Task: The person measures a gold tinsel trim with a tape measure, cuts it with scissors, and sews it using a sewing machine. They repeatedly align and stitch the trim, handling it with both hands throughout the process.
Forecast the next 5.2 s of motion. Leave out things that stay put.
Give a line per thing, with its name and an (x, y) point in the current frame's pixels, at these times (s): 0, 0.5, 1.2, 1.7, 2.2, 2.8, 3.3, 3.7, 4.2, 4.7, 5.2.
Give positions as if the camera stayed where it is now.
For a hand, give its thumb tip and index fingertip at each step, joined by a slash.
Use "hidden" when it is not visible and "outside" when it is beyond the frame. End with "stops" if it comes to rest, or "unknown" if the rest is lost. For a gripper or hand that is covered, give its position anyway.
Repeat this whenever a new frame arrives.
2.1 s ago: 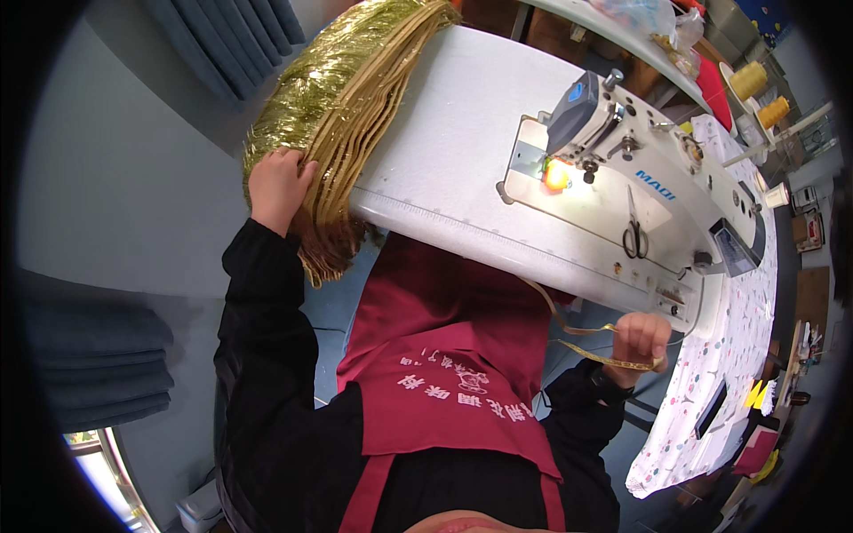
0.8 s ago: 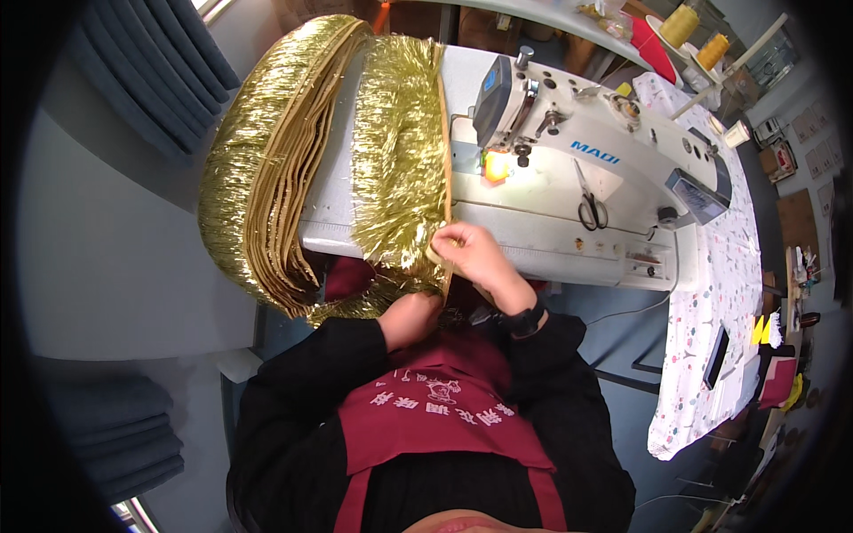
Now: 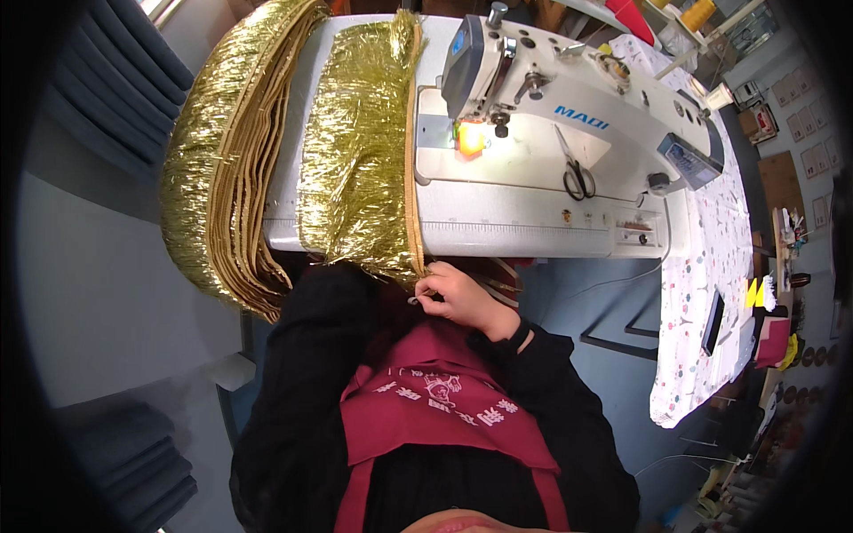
gold tinsel fringe strip: (363, 153) (361, 173) (364, 178) (364, 183) (362, 163) (388, 190) (384, 190) (377, 199) (372, 227) (388, 245) (394, 260)
narrow gold ribbon: (416, 300) (420, 290) (415, 287) (401, 288) (398, 300) (414, 296) (422, 299) (439, 292) (450, 284) (424, 300) (433, 301)
left hand: (413, 263)/(417, 257) (354, 281)/(356, 271) (324, 302)/(306, 272) (277, 349)/(286, 322) (360, 299)/(372, 277) (375, 110)/(407, 95) (379, 92)/(385, 87) (372, 117)/(382, 114) (383, 176)/(392, 166) (365, 216)/(379, 194) (381, 230)/(376, 213)
right hand: (420, 301)/(422, 295) (425, 293)/(425, 288) (423, 285)/(423, 278) (414, 285)/(416, 279) (407, 297)/(409, 291) (419, 311)/(421, 310) (441, 307)/(442, 304) (451, 281)/(451, 277) (458, 253)/(460, 249) (421, 266)/(416, 259) (448, 268)/(447, 261)

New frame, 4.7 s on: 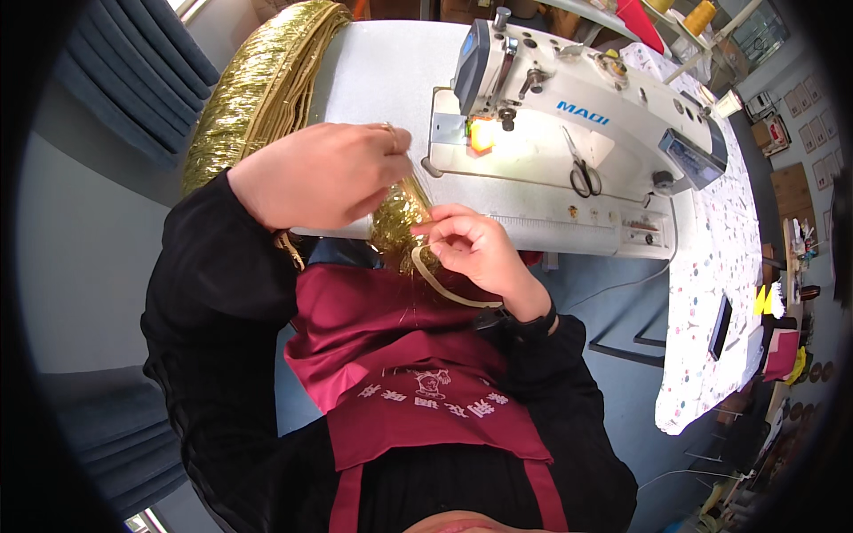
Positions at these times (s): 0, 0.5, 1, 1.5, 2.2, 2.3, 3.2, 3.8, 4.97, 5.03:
gold tinsel fringe strip: (400, 224) (405, 240) (419, 274) (413, 264) (411, 241) (398, 250) (437, 254) (432, 259) (423, 219) (422, 220)
narrow gold ribbon: (432, 281) (440, 280) (434, 291) (457, 291) (446, 284) (448, 283) (442, 271) (436, 278) (449, 214) (449, 215)
left hand: (380, 192)/(394, 173) (394, 209)/(390, 197) (438, 245)/(448, 241) (392, 229)/(397, 233) (378, 200)/(370, 203) (381, 190)/(380, 197) (437, 250)/(449, 241) (425, 244)/(433, 241) (447, 139)/(448, 137) (450, 143)/(450, 140)
right hand: (431, 249)/(426, 242) (455, 250)/(455, 242) (448, 290)/(450, 283) (475, 278)/(477, 271) (472, 254)/(476, 250) (466, 263)/(471, 258) (447, 247)/(459, 242) (433, 242)/(443, 242) (441, 302)/(440, 303) (443, 301)/(441, 302)

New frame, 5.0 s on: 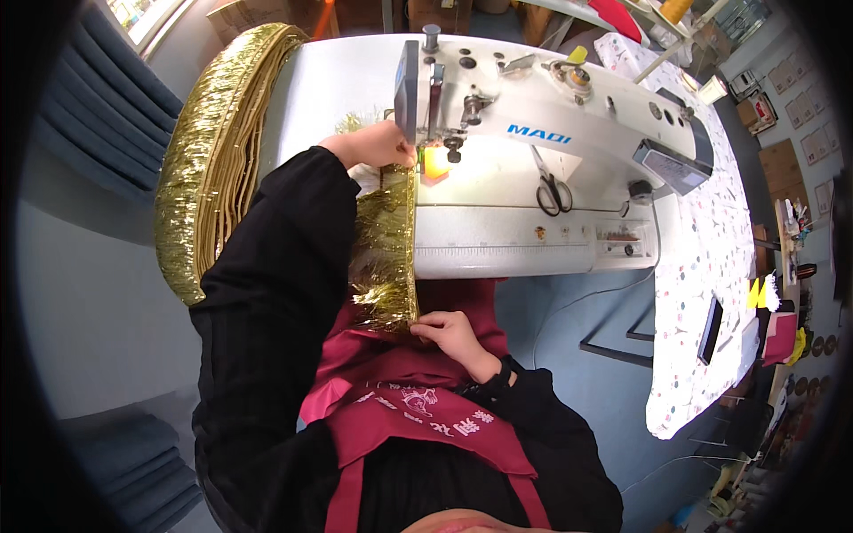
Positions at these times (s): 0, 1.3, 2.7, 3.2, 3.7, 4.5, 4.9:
narrow gold ribbon: (412, 243) (414, 230) (412, 227) stops
left hand: (408, 166)/(409, 162) (338, 137)/(351, 113) (305, 329)/(304, 326) (263, 365)/(263, 363) (251, 357)/(250, 354) (363, 209)/(395, 190) (380, 162)/(404, 155)
right hand: (414, 328)/(413, 328) (431, 215)/(413, 195) stops

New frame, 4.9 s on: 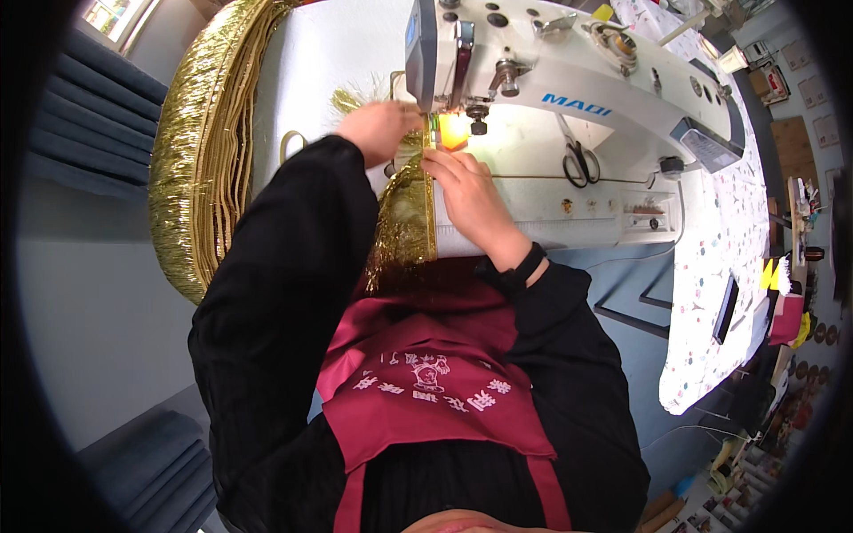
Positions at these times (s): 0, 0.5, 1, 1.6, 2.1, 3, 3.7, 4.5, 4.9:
gold tinsel fringe strip: (404, 216) (399, 215) (403, 221) (411, 235) (416, 237) (415, 235) (413, 235) (404, 229) (390, 226)
narrow gold ribbon: (429, 193) (428, 196) (431, 203) (434, 199) (440, 195) (440, 195) (441, 199) (427, 209) (404, 190)
left hand: (388, 130)/(414, 121) (365, 120)/(396, 103) (391, 172)/(424, 141) (431, 193)/(426, 142) (438, 188)/(433, 136) (438, 190)/(434, 138) (439, 185)/(434, 132) (418, 177)/(418, 129) (403, 172)/(405, 125)
right hand: (445, 184)/(427, 166) (442, 185)/(426, 166) (441, 186)/(427, 166) (441, 212)/(434, 185) (447, 215)/(436, 187) (451, 212)/(438, 189) (453, 211)/(438, 183) (450, 211)/(441, 188) (644, 207)/(650, 190)

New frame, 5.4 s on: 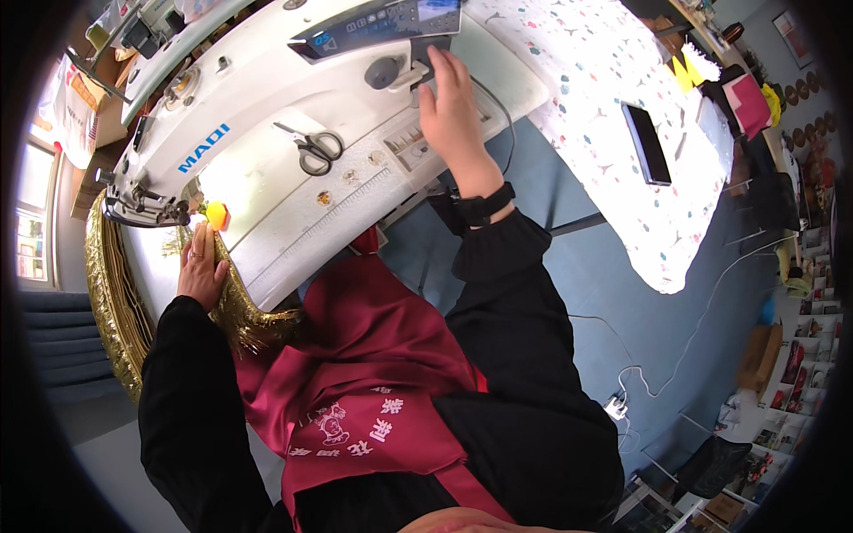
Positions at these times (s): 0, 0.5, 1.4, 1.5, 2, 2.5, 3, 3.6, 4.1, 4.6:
gold tinsel fringe strip: (244, 309) (243, 314) (257, 302) (258, 306) (251, 304) (255, 303) (255, 302) (254, 303) (251, 299) (252, 287)
narrow gold ribbon: (240, 282) (235, 284) (261, 271) (263, 278) (254, 276) (260, 274) stops
left hand: (221, 264)/(206, 226) (219, 265)/(204, 228) (245, 250)/(222, 216) (244, 249)/(221, 217) (216, 259)/(219, 229) (220, 258)/(219, 221) (219, 257)/(223, 223) stops
right hand: (422, 87)/(432, 52) (411, 100)/(419, 62) (290, 320)/(293, 315) (289, 325)/(293, 322) (287, 326)/(290, 324) (294, 326)/(296, 322) (296, 325)/(299, 321) (292, 326)/(296, 323) (284, 327)/(289, 323) (290, 324)/(294, 318)

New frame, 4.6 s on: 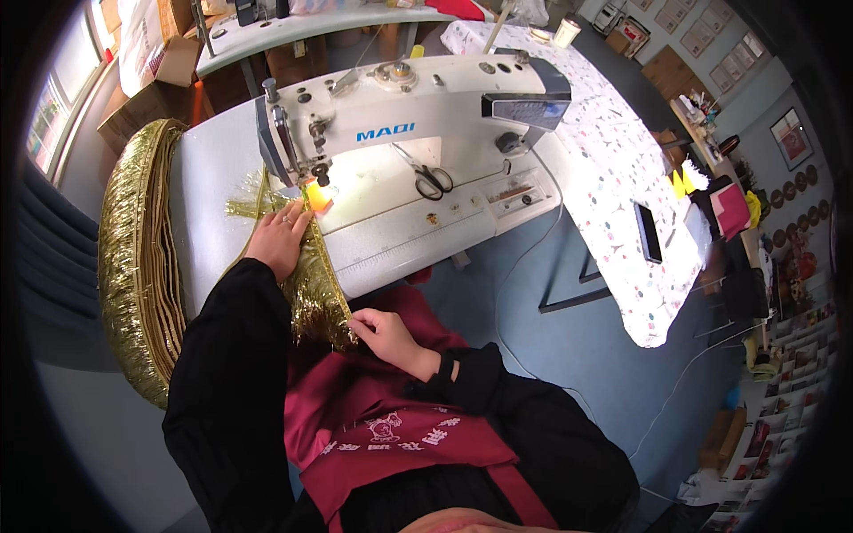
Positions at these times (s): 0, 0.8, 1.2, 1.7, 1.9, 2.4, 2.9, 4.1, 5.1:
gold tinsel fringe strip: (315, 280) (316, 293) (316, 296) (316, 295) (316, 297) (316, 297) (317, 292) (300, 266) (296, 270)
narrow gold ribbon: (329, 266) (334, 265) (337, 269) (336, 268) (338, 269) (338, 269) (339, 265) (340, 263) (305, 274)
left hand: (291, 237)/(304, 212) (296, 241)/(310, 214) (296, 240)/(310, 214) (292, 243)/(311, 213) (291, 244)/(312, 212) (293, 242)/(312, 213) (296, 237)/(311, 210) (330, 315)/(336, 281) (307, 316)/(311, 306)
right hand: (348, 323)/(349, 320) (355, 328)/(356, 326) (358, 328)/(358, 326) (359, 327)/(359, 325) (360, 327)/(360, 325) (361, 326)/(359, 323) (362, 320)/(360, 316) (366, 314)/(370, 307) (372, 282)/(347, 272)

